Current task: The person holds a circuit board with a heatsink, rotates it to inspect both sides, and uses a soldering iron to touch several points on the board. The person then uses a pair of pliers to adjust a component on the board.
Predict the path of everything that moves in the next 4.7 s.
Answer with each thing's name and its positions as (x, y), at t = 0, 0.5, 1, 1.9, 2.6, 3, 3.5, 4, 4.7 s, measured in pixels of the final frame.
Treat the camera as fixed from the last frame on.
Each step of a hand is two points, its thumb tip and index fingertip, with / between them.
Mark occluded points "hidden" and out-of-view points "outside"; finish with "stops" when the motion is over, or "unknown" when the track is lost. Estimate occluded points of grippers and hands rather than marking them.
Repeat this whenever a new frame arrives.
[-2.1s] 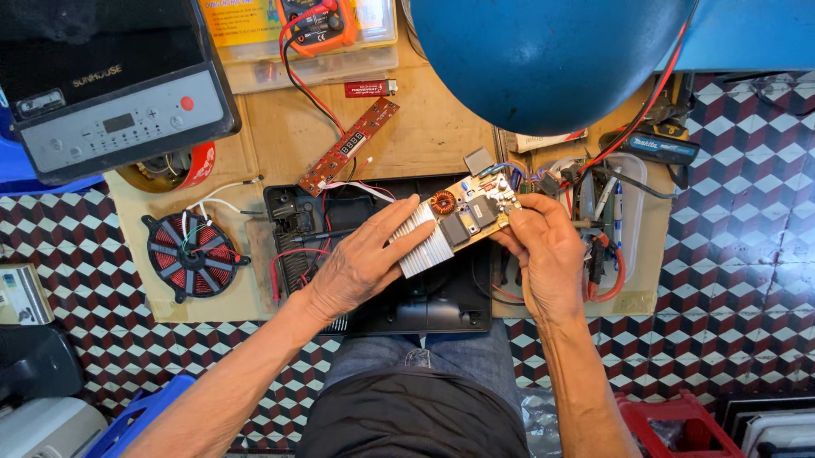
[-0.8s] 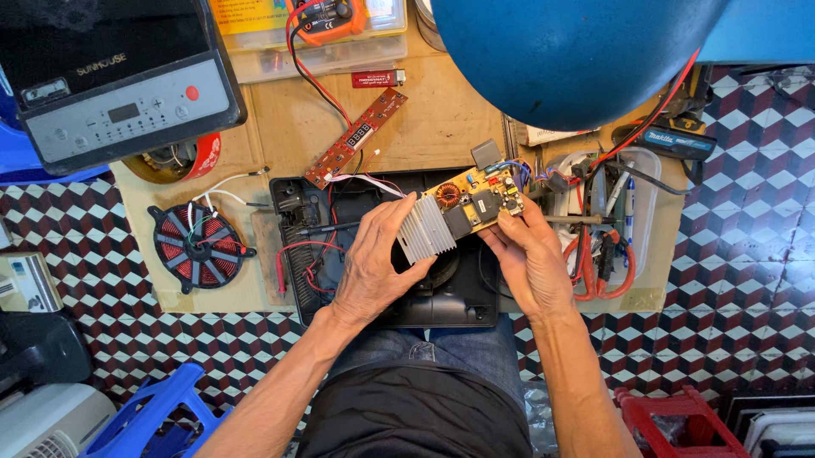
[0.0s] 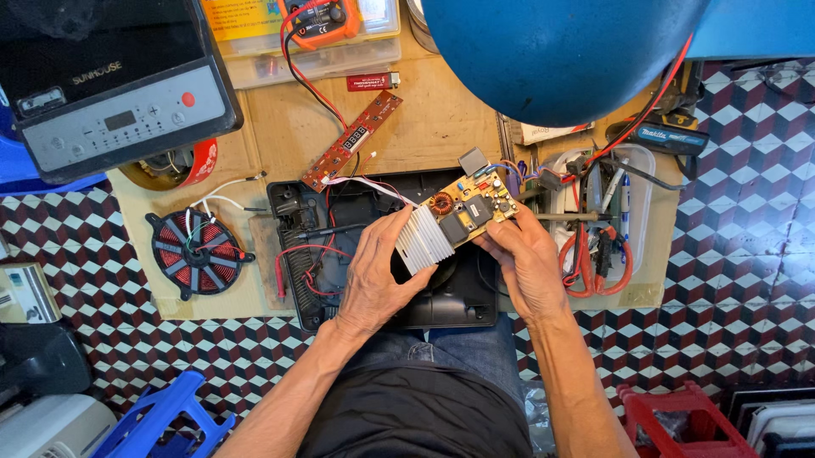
left hand: (429, 270)/(406, 206) (434, 277)/(411, 217) (439, 283)/(413, 222) (444, 288)/(416, 229) (442, 289)/(418, 233) (443, 290)/(419, 234) (445, 289)/(419, 235) (447, 290)/(421, 236) (434, 259)/(409, 214)

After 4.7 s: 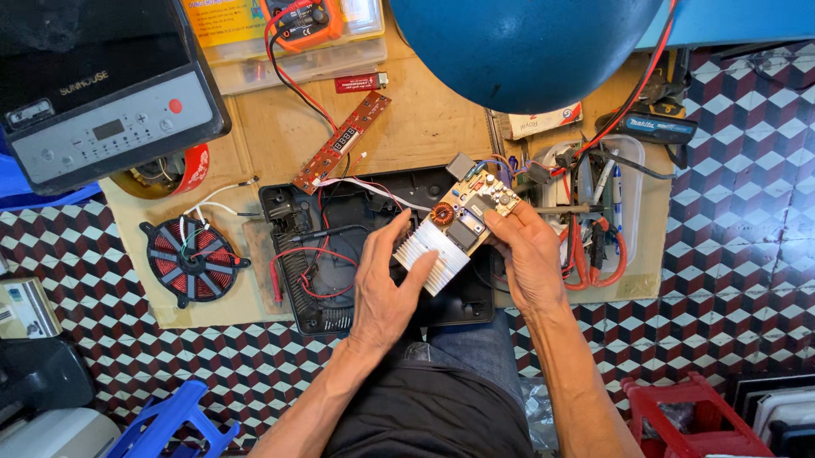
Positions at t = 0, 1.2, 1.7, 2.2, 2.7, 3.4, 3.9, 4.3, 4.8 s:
yellow circuit board with heatsink: (456, 228) (460, 221) (458, 221) (461, 219) (462, 221) (462, 198) (470, 196) (454, 194) (440, 189)
left hand: (433, 257)/(405, 213) (455, 256)/(429, 190) (448, 253)/(428, 192) (454, 257)/(428, 189) (453, 258)/(438, 180) (429, 254)/(412, 224) (459, 203)/(478, 184) (444, 208)/(457, 182) (435, 203)/(454, 181)
right hand: (492, 214)/(486, 197) (526, 211)/(493, 199) (520, 209)/(490, 199) (528, 207)/(494, 200) (519, 215)/(495, 202) (505, 213)/(502, 191) (518, 226)/(515, 199) (558, 214)/(553, 203) (517, 190)/(519, 177)

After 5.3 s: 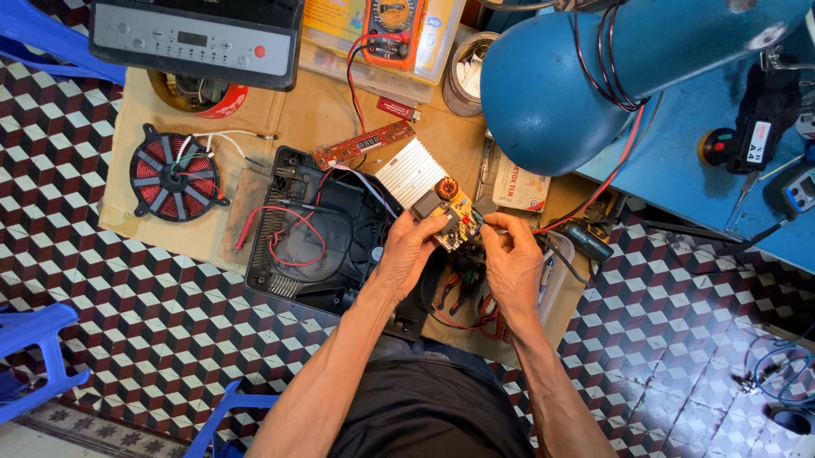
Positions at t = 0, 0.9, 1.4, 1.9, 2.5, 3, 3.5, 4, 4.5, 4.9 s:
yellow circuit board with heatsink: (433, 195) (438, 186) (438, 186) (438, 183) stops
left hand: (441, 217)/(444, 199) (448, 208)/(450, 190) (443, 208)/(447, 186) (440, 206)/(449, 182) stops
right hand: (485, 229)/(486, 219) (487, 220)/(488, 215) (488, 222)/(489, 217) (482, 230)/(488, 220) (479, 228)/(492, 220) (477, 226)/(491, 217) (479, 224)/(494, 215) (479, 224)/(495, 213) (479, 222)/(498, 207) (480, 218)/(498, 203)

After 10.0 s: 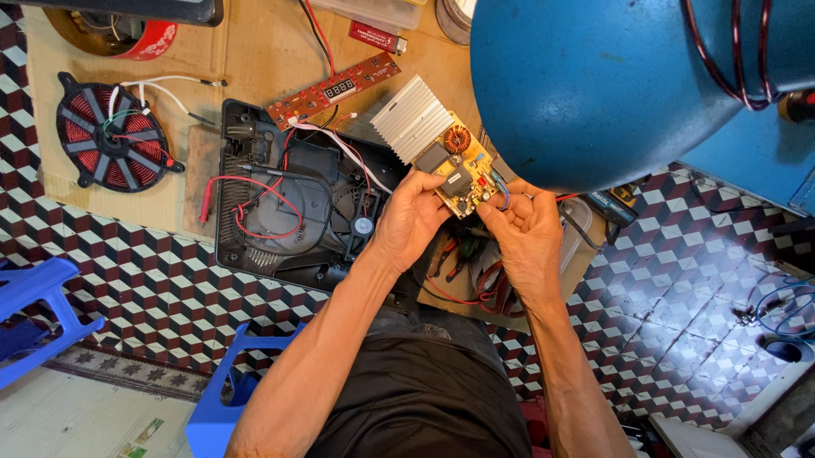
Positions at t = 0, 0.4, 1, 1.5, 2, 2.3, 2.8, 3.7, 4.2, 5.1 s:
left hand: (436, 174)/(453, 155) (437, 174)/(453, 158) (436, 174)/(455, 160) (438, 178)/(456, 158) (443, 185)/(455, 157) (447, 189)/(457, 161) (444, 194)/(454, 175) (438, 198)/(448, 177) stops
right hand: (485, 207)/(506, 187) (486, 206)/(504, 187) (490, 205)/(505, 186) (493, 205)/(502, 191) (492, 205)/(500, 189) (492, 205)/(508, 182) (460, 205)/(481, 172) (453, 207)/(473, 174) stops

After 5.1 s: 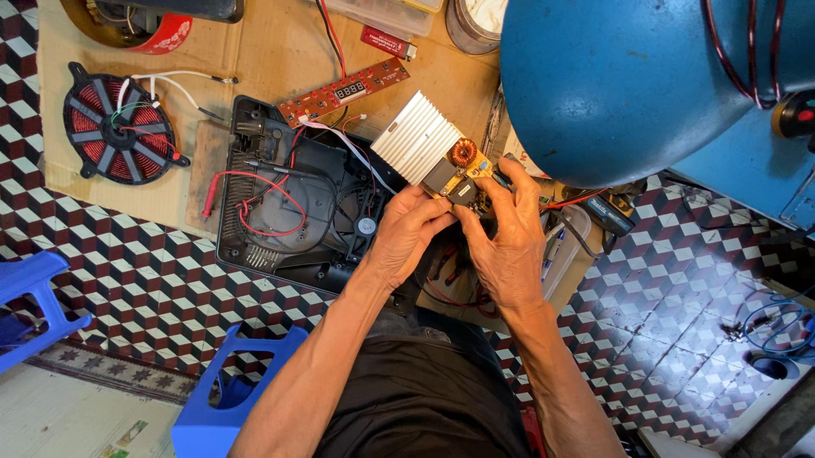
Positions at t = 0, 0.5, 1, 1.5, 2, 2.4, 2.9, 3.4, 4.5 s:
right hand: (457, 210)/(479, 175) (456, 210)/(478, 175) (457, 210)/(478, 177) (458, 210)/(481, 178) (509, 205)/(519, 188) (499, 216)/(518, 185) stops

